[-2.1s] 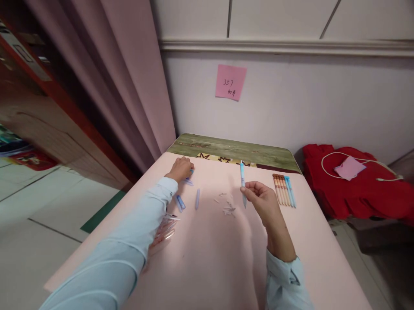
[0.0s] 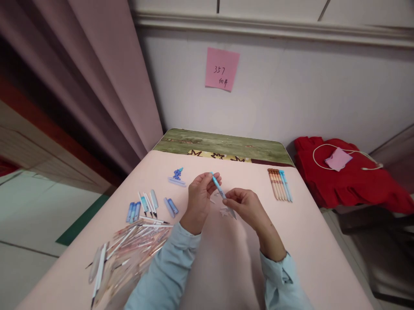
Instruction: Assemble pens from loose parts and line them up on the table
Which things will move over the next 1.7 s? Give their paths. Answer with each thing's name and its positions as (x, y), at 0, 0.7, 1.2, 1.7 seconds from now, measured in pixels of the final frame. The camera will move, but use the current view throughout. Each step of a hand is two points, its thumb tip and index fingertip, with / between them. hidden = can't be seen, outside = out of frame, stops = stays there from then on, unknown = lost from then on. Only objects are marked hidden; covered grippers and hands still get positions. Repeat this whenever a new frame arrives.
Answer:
light blue pen: (223, 195) (232, 184) (299, 185) (290, 183)
left hand: (213, 173)/(211, 174) (216, 174)/(214, 172) (242, 232)/(238, 221) (242, 232)/(240, 226)
right hand: (224, 201)/(226, 203) (233, 193)/(234, 191) (300, 191)/(301, 191) (293, 186)/(293, 186)

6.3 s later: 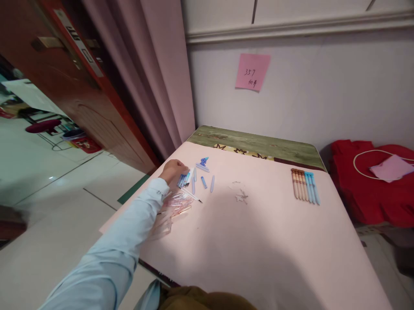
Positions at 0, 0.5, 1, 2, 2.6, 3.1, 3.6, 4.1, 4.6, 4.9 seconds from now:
pale blue pen barrel: hidden hidden (233, 165) (264, 174) (261, 174) stops
bunch of small blue pen caps: (204, 161) (204, 161) (204, 161) (204, 161) (204, 161) (204, 161) (204, 161) (204, 161) (209, 164) (212, 167)
left hand: (188, 170)/(184, 170) (196, 175)/(193, 173) (235, 161)/(233, 166) (228, 175)/(229, 175) (233, 179)/(235, 181) (224, 179)/(225, 180) (212, 168)/(213, 169) (203, 163)/(202, 160) (207, 156)/(208, 153) (207, 162)/(209, 160)

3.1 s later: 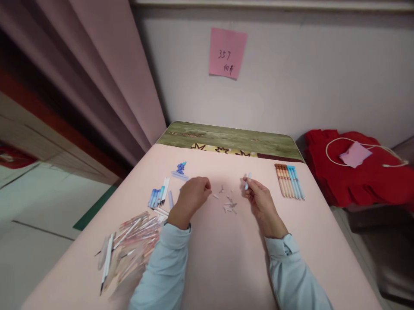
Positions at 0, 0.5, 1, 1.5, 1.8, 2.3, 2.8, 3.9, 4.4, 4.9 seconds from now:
pale blue pen barrel: (247, 182) (247, 184) (246, 183) (246, 182) (247, 182) (246, 182) (246, 182) (240, 186) (251, 185) (259, 182)
bunch of small blue pen caps: (181, 168) (181, 168) (181, 168) (188, 172) (192, 174) (200, 178) (197, 180) stops
left hand: (208, 191)/(210, 192) (192, 180)/(194, 180) (181, 175)/(178, 170) (184, 163)/(186, 159) (186, 170)/(188, 167) (198, 180)/(206, 178) (173, 161)/(174, 157) (166, 177)/(167, 178) (144, 193)/(146, 190) (194, 201)/(197, 202)
right hand: (247, 179)/(245, 180) (247, 180)/(245, 181) (245, 182)/(248, 184) (247, 180)/(246, 181) (248, 180)/(246, 181) (247, 181)/(246, 180) (247, 181)/(246, 181) (238, 184)/(241, 188) (249, 185)/(252, 188) (257, 181)/(259, 184)

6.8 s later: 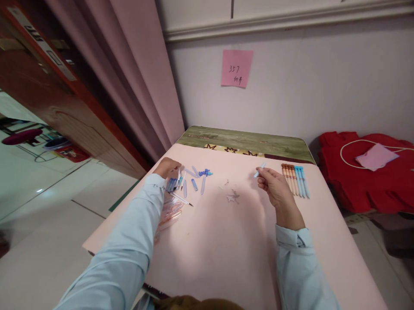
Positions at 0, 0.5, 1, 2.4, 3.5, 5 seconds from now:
pale blue pen barrel: (260, 171) (251, 171) (255, 164) hidden (239, 175) (248, 174)
white ink refill: hidden (213, 160) (221, 159) hidden (241, 161) (251, 163)
right hand: (257, 169)/(258, 172) (250, 169)/(252, 171) (252, 163)/(254, 164) (231, 177)/(232, 178) (240, 171)/(239, 170) (247, 169)/(248, 169)

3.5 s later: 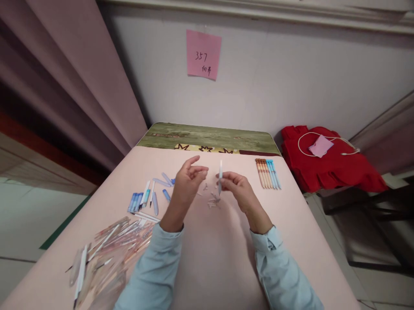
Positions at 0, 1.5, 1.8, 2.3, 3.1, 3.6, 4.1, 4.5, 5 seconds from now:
pale blue pen barrel: (220, 183) (228, 178) (228, 179) (224, 182) (225, 184) (225, 186) (225, 186) (223, 185) (215, 190)
white ink refill: (221, 167) (231, 166) (229, 166) (224, 168) (224, 172) (223, 173) (223, 173) (220, 171) hidden
left hand: (207, 172)/(202, 160) (195, 196)/(201, 194) (195, 195)/(199, 196) (202, 180)/(208, 174) (202, 196)/(202, 195) (165, 191)/(160, 191) (164, 198)/(163, 194) (183, 178)/(180, 180) (211, 173)/(209, 176)
right hand: (221, 179)/(219, 177) (228, 175)/(227, 173) (227, 175)/(226, 174) (223, 180)/(220, 176) (222, 182)/(224, 179) (222, 183)/(224, 181) (222, 183)/(224, 180) (221, 181)/(221, 180) (214, 188)/(209, 186)

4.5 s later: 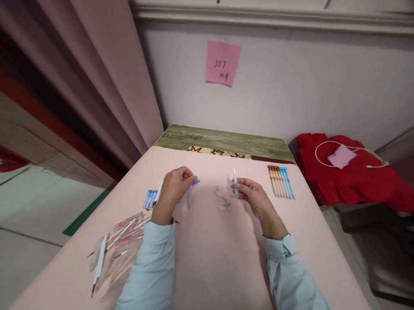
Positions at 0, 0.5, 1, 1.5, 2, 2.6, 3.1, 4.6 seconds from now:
pale blue pen barrel: (236, 189) (228, 192) (220, 186) (223, 188) (225, 195) (243, 182) (240, 185) (234, 190)
white ink refill: (234, 174) hidden hidden hidden hidden (245, 168) (240, 170) (235, 174)
left hand: (197, 178)/(194, 180) (226, 175)/(223, 178) (216, 171)/(214, 176) (221, 173)/(218, 177) (225, 176)/(221, 180) (171, 174)/(173, 173) (181, 182)/(185, 182) (225, 180)/(226, 182)
right hand: (235, 184)/(234, 183) (228, 190)/(223, 188) (228, 184)/(223, 187) (224, 193)/(223, 191) (222, 192)/(221, 191) (242, 178)/(240, 178) (239, 180)/(237, 180) (233, 187)/(234, 185)

